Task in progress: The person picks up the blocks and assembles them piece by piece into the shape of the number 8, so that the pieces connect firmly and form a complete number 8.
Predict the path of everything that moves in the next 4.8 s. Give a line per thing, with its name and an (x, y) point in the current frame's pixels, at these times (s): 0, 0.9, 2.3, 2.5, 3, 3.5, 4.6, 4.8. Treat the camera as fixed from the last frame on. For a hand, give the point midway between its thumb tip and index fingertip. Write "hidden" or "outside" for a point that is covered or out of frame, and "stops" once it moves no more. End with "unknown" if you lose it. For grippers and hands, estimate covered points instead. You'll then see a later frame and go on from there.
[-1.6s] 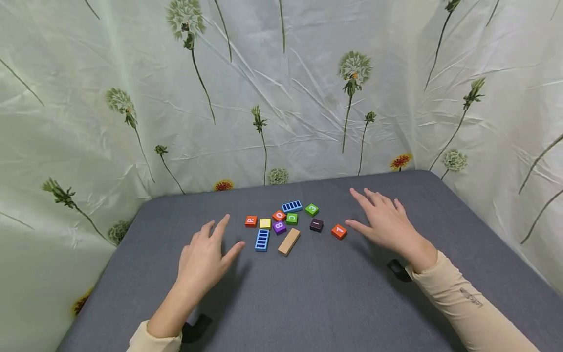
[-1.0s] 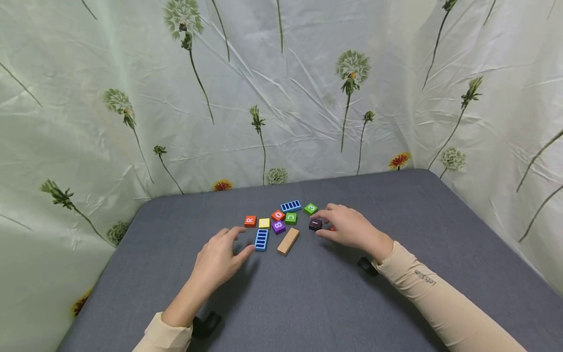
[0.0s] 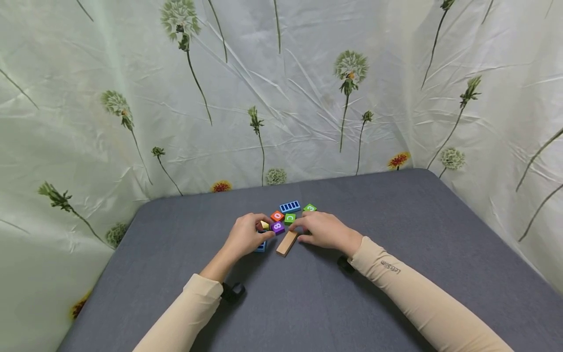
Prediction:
plain wooden rectangular block: (287, 242) (287, 245) (298, 255) (298, 255) (299, 255) (302, 257) (305, 262) (305, 263)
purple number 8 tile: (278, 228) (278, 227) (277, 240) (277, 242) (277, 241) (277, 242) (278, 248) (280, 250)
left hand: (271, 232) (272, 231) (271, 243) (272, 244) (276, 243) (275, 245) (274, 251) (276, 254)
right hand: (291, 238) (293, 238) (308, 252) (308, 253) (310, 253) (314, 256) (319, 266) (319, 266)

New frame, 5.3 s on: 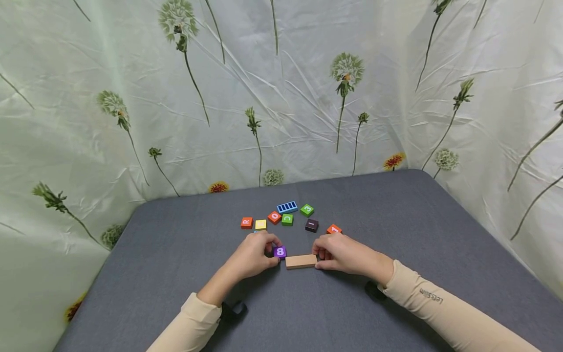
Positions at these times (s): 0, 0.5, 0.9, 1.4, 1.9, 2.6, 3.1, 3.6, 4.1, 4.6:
right hand: (314, 264) (312, 263) (312, 262) (312, 262) (311, 261) (317, 245) (336, 227) (336, 230) (333, 233) (334, 235)

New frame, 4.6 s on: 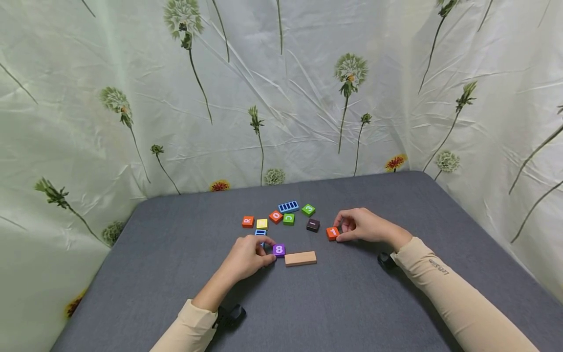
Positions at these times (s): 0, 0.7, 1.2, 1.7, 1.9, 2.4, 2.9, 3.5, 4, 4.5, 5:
orange number 1 tile: (333, 233) (324, 237) (318, 243) stops
left hand: (273, 254) (273, 254) (273, 255) (273, 255) (273, 255) (273, 255) (272, 255) (272, 256) (272, 256) (272, 256) (264, 245)
right hand: (335, 235) (328, 240) (321, 247) stops

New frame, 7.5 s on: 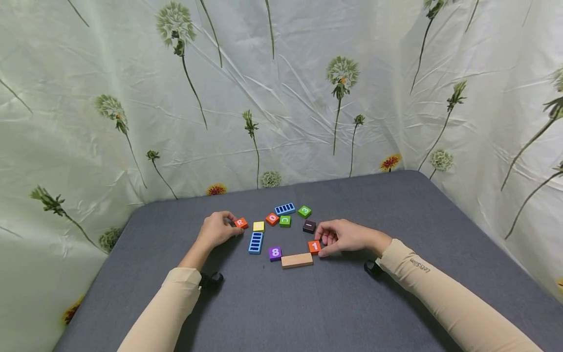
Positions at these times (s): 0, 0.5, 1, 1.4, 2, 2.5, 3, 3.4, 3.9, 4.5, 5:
orange letter R tile: (241, 224) (247, 230) (266, 254) (273, 267) (276, 273) stops
left hand: (235, 229) (242, 235) (261, 260) (268, 273) (272, 280) stops

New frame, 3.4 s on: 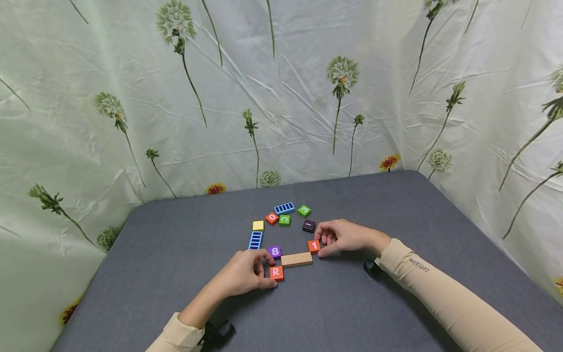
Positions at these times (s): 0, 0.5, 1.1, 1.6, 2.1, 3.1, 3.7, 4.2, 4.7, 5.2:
dark brown letter I tile: (309, 226) (309, 226) (309, 226) (309, 226) (309, 225) (313, 226) (319, 230) (321, 237) (323, 248) (321, 260)
right hand: (317, 250) (316, 249) (316, 243) (314, 225) (308, 226) (314, 229) (321, 232) (323, 242) (325, 254) (324, 265)

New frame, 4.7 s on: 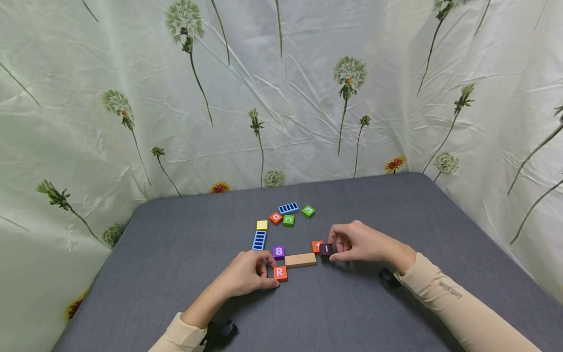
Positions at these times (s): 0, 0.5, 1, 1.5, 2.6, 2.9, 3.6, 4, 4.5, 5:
dark brown letter I tile: (327, 249) (326, 261) (324, 267) stops
left hand: (274, 280) (274, 280) (275, 280) (274, 280) (274, 279) (274, 279) (269, 259) (266, 230) (270, 218) (275, 219)
right hand: (330, 255) (329, 267) (328, 274) stops

